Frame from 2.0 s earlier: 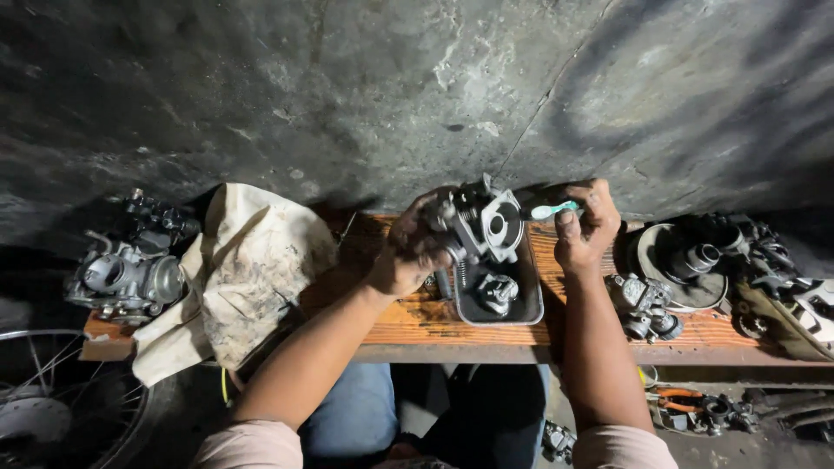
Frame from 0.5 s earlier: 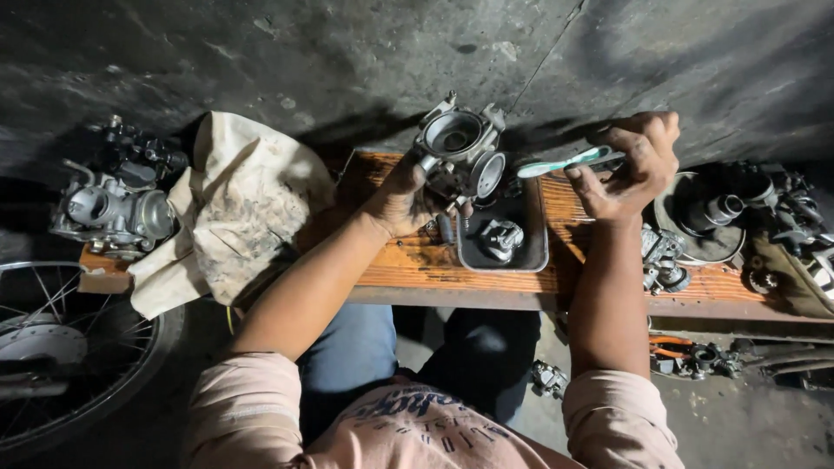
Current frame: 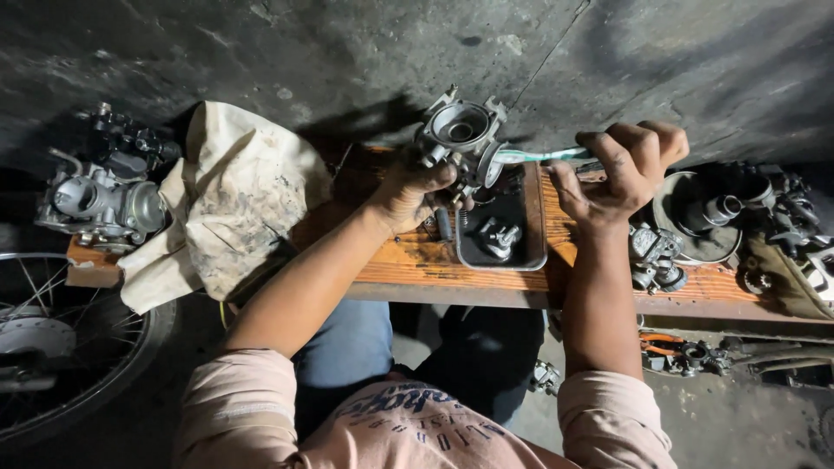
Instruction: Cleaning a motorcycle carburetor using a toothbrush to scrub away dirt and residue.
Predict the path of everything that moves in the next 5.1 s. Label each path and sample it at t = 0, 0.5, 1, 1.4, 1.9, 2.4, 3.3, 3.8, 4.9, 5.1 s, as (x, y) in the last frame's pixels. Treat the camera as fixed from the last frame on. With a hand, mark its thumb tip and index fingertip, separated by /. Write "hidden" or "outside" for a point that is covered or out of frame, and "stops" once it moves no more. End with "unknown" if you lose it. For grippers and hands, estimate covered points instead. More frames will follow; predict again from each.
green and white toothbrush: (560, 155) (562, 158) (547, 157) (559, 146) (568, 145) (549, 153) (561, 147) (556, 149) (545, 161) (557, 163)
left hand: (453, 172)/(463, 160) (478, 181)/(465, 143) (477, 190)/(462, 141) (457, 187)/(445, 129) (366, 216)/(368, 153) (426, 200)/(434, 99) (427, 185)/(430, 100) (449, 168)/(448, 136) (443, 168)/(459, 150) (436, 168)/(457, 149)
right hand: (553, 159)/(581, 135) (554, 166)/(570, 153) (535, 168)/(549, 154) (552, 159)/(566, 145) (557, 154)/(565, 144) (544, 164)/(554, 153) (551, 157)/(567, 142) (550, 159)/(572, 136) (541, 174)/(554, 161) (554, 176)/(569, 159)

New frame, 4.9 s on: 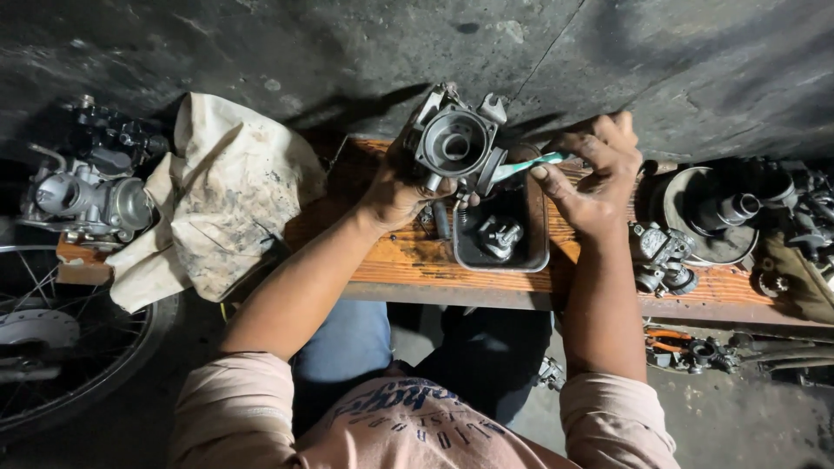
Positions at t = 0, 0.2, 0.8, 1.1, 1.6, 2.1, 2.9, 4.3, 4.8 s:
grey metal carburetor body: (457, 143) (454, 140) (430, 132) (430, 133) (442, 145) (466, 138) (469, 137) (460, 131) (462, 132)
green and white toothbrush: (547, 159) (561, 161) (532, 184) (547, 174) (562, 167) (548, 148) (554, 161) (563, 156) (564, 155)
left hand: (438, 167)/(457, 147) (431, 167)/(454, 146) (399, 130)/(447, 141) (408, 128)/(450, 140) (424, 174)/(453, 163) (477, 188)/(442, 95) (447, 181)/(460, 175) (434, 160)/(437, 107) (443, 161)/(445, 118)
right hand: (543, 173)/(557, 159) (556, 175)/(573, 156) (512, 198)/(533, 188) (543, 186)/(561, 165) (557, 178)/(579, 148) (525, 155)/(547, 147) (548, 168)/(575, 144) (562, 166)/(579, 141) (563, 162)/(582, 141)

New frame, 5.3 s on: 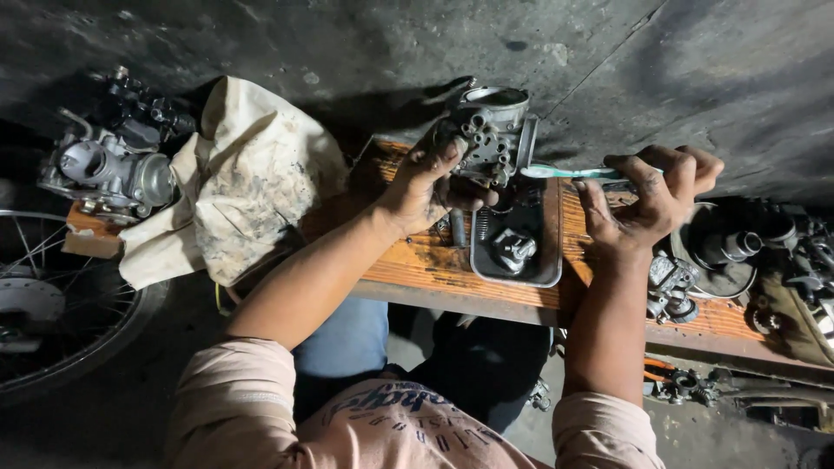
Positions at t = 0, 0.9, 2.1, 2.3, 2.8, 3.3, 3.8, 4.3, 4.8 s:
grey metal carburetor body: (489, 138) (512, 164) (514, 169) (512, 168) (514, 171) (508, 166) (506, 173) (508, 180) (512, 184)
green and white toothbrush: (589, 173) (591, 176) (605, 182) (602, 176) (591, 182) (610, 173) (634, 163) (633, 161) (624, 150)
left hand: (461, 154)/(476, 138) (490, 183)/(500, 146) (491, 187)/(505, 146) (491, 184)/(506, 144) (489, 186)/(508, 152) (471, 166)/(481, 172) (476, 229)/(474, 171) (464, 174)/(495, 165) (474, 211)/(485, 141)
right hand: (591, 181)/(616, 165) (592, 181)/(616, 164) (602, 190)/(626, 167) (604, 180)/(625, 164) (591, 186)/(615, 168) (607, 178)/(626, 159) (635, 165)/(649, 154) (628, 164)/(648, 152) (620, 153)/(642, 149)

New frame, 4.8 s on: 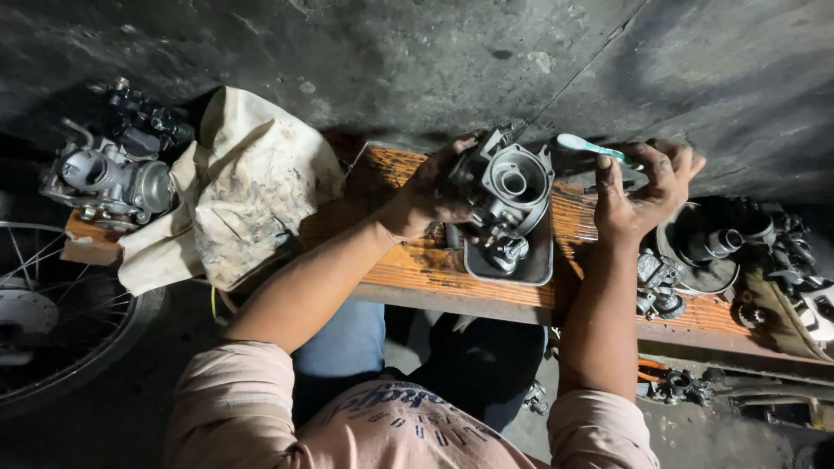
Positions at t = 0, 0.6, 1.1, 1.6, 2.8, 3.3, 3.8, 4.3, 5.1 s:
grey metal carburetor body: (503, 186) (498, 168) (493, 169) (491, 179) (510, 206) (521, 206) (505, 175) (505, 179) (492, 161)
green and white toothbrush: (609, 154) (594, 151) (604, 152) (586, 160) hidden hidden hidden hidden hidden
left hand: (468, 213)/(477, 146) (481, 215)/(472, 118) (477, 203)/(465, 119) (495, 226)/(463, 134) (493, 235)/(509, 244) (499, 233)/(508, 196) (483, 162)/(483, 171) (490, 163)/(492, 177) (492, 164)/(474, 163)
right hand: (605, 156)/(626, 152) (595, 153)/(617, 151) (601, 154)/(621, 152) (581, 165)/(599, 161) (541, 203)/(561, 198) (537, 205)/(555, 201) (541, 212)/(553, 198) (545, 212)/(545, 183) (531, 204)/(545, 184)

